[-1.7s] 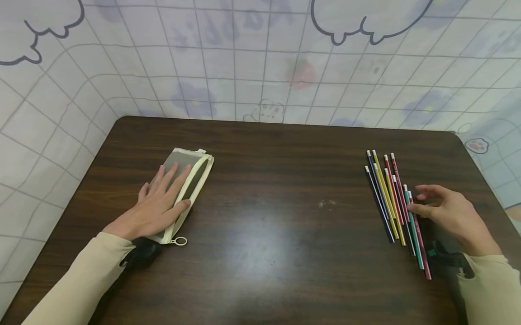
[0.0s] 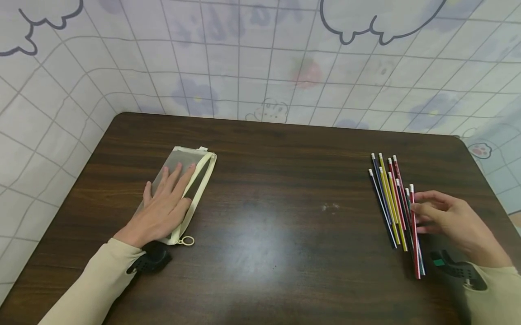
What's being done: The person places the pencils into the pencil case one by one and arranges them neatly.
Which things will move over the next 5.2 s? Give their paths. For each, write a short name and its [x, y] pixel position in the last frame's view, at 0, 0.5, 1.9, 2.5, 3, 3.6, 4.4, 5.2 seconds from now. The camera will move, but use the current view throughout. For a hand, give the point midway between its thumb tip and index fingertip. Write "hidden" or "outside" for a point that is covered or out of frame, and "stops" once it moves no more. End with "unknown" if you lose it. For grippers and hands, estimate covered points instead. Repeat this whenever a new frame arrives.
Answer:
mesh pencil case with pale yellow trim: [178, 194] hidden [184, 194] [192, 195] [204, 197] [211, 197] [217, 201] [220, 204]
red striped pencil: [415, 231] [395, 227] [328, 221] [302, 213] [285, 211] [268, 209] [243, 199] [230, 202]
right hand: [402, 200] [388, 197] [327, 192] [305, 186] [289, 185] [274, 183] [255, 175] [240, 184]

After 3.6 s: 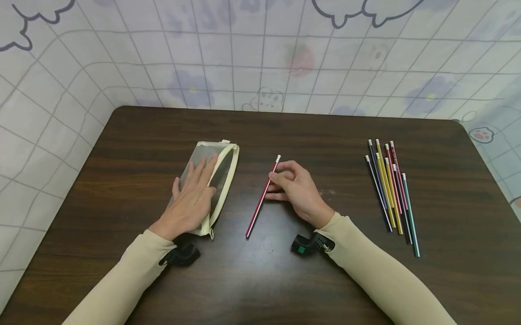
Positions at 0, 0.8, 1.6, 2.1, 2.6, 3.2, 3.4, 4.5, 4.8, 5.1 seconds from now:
mesh pencil case with pale yellow trim: [208, 187] [213, 190] stops
red striped pencil: [263, 196] [239, 186] [227, 190] hidden hidden hidden hidden hidden hidden hidden
right hand: [270, 172] [251, 164] [236, 174] [240, 173] [260, 165] [298, 158] [310, 156] [399, 152] [413, 152] [411, 161]

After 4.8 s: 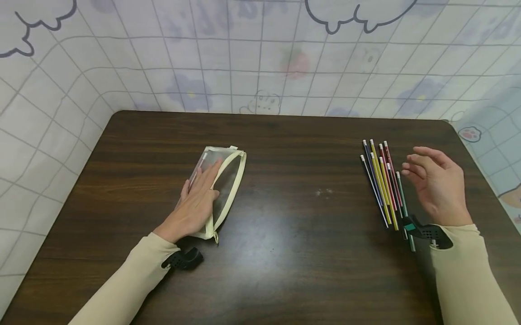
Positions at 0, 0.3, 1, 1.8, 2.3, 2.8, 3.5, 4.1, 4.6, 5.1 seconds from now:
teal pencil: [405, 211] [405, 211] [405, 211] [405, 213] [405, 213] [407, 213] [409, 211] [410, 207] [403, 202] [390, 197]
right hand: [405, 151] [403, 160] [395, 179] [391, 184] [390, 186] [392, 186] [396, 182] [399, 177] [396, 173] [386, 169]

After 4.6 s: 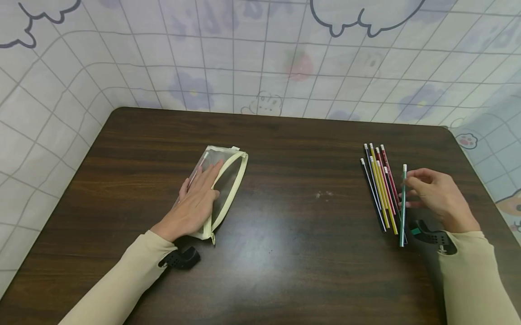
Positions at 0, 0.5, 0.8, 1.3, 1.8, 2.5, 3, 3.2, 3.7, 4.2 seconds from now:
teal pencil: [404, 205] [391, 200] [381, 193] [367, 193] [337, 187] [304, 182] [283, 177] [276, 176] [258, 178] [242, 184]
right hand: [397, 177] [386, 172] [381, 169] [369, 168] [342, 164] [312, 160] [294, 157] [287, 157] [270, 158] [256, 163]

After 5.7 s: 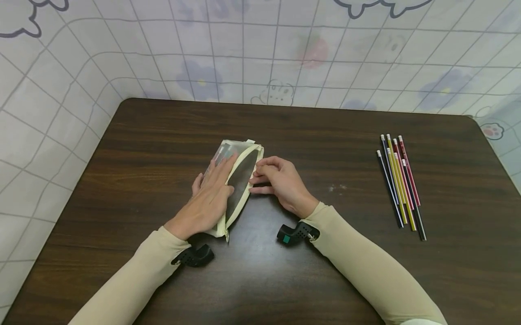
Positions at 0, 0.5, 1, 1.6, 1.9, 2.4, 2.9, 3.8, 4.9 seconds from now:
right hand: [255, 166] [259, 164] [281, 156] [309, 152] [323, 148] [356, 145] [381, 143] [406, 152] [401, 166]

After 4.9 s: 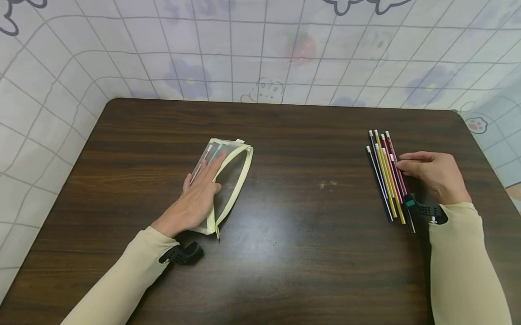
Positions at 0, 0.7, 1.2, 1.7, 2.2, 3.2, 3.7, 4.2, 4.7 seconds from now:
red patterned pencil: [396, 164] [400, 164] [407, 162] [411, 163] [404, 163] [384, 164] [371, 165] [346, 167] [325, 171]
right hand: [390, 161] [394, 164] [398, 162] [398, 159] [392, 156] [375, 154] [360, 154] [340, 158] [322, 163]

